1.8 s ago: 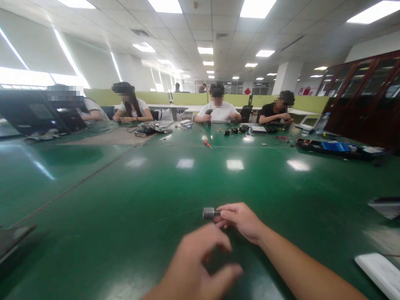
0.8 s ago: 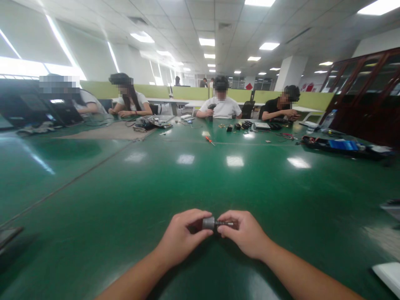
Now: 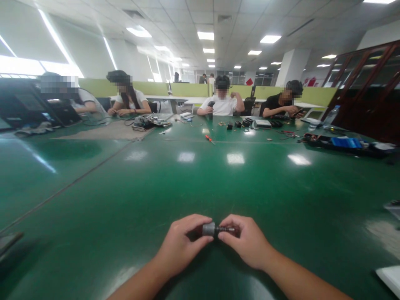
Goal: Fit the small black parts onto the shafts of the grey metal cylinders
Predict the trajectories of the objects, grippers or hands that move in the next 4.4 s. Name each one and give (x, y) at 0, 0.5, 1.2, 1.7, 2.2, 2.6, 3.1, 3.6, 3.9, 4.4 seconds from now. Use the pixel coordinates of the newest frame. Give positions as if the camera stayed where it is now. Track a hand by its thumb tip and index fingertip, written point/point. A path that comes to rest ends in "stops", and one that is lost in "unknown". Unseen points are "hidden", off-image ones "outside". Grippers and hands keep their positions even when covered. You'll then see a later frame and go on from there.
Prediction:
grey metal cylinder with shaft: (210, 229) (210, 227) (209, 228) (209, 227) (209, 225) (208, 225) (207, 223) stops
right hand: (221, 236)/(220, 233) (220, 233)/(222, 232) (221, 234)/(223, 233) (222, 234)/(223, 231) (222, 229)/(224, 230) (223, 229)/(225, 231) (225, 226)/(227, 227) stops

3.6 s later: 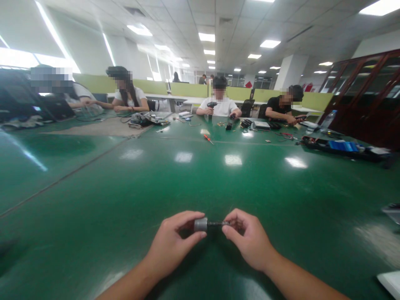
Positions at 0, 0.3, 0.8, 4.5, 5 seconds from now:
right hand: (224, 228)/(224, 229) (224, 227)/(225, 228) (224, 226)/(226, 228) (228, 240)/(217, 236) (228, 242)/(217, 237)

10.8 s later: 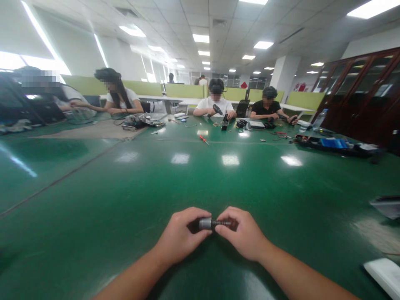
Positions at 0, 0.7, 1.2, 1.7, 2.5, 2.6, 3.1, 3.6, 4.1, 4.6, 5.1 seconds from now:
right hand: (218, 228)/(218, 227) (219, 228)/(218, 227) (220, 227)/(219, 227) (220, 227)/(219, 226) (220, 226)/(220, 224) (221, 226)/(220, 224) (221, 225)/(221, 224) (222, 224)/(222, 224) (222, 223)/(223, 223) stops

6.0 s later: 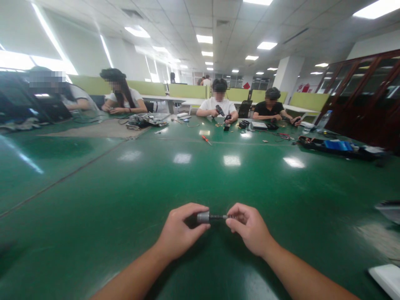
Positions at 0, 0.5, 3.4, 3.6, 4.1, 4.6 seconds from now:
right hand: (227, 221)/(229, 221) (232, 208)/(233, 216) (225, 229)/(218, 232) stops

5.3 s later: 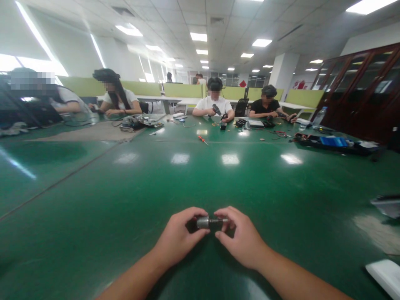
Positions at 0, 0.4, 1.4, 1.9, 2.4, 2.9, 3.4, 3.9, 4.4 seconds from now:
left hand: (206, 227)/(208, 220) (209, 233)/(212, 222) stops
right hand: (219, 235)/(214, 218) (219, 231)/(215, 227) (217, 231)/(215, 231) (218, 231)/(216, 232) stops

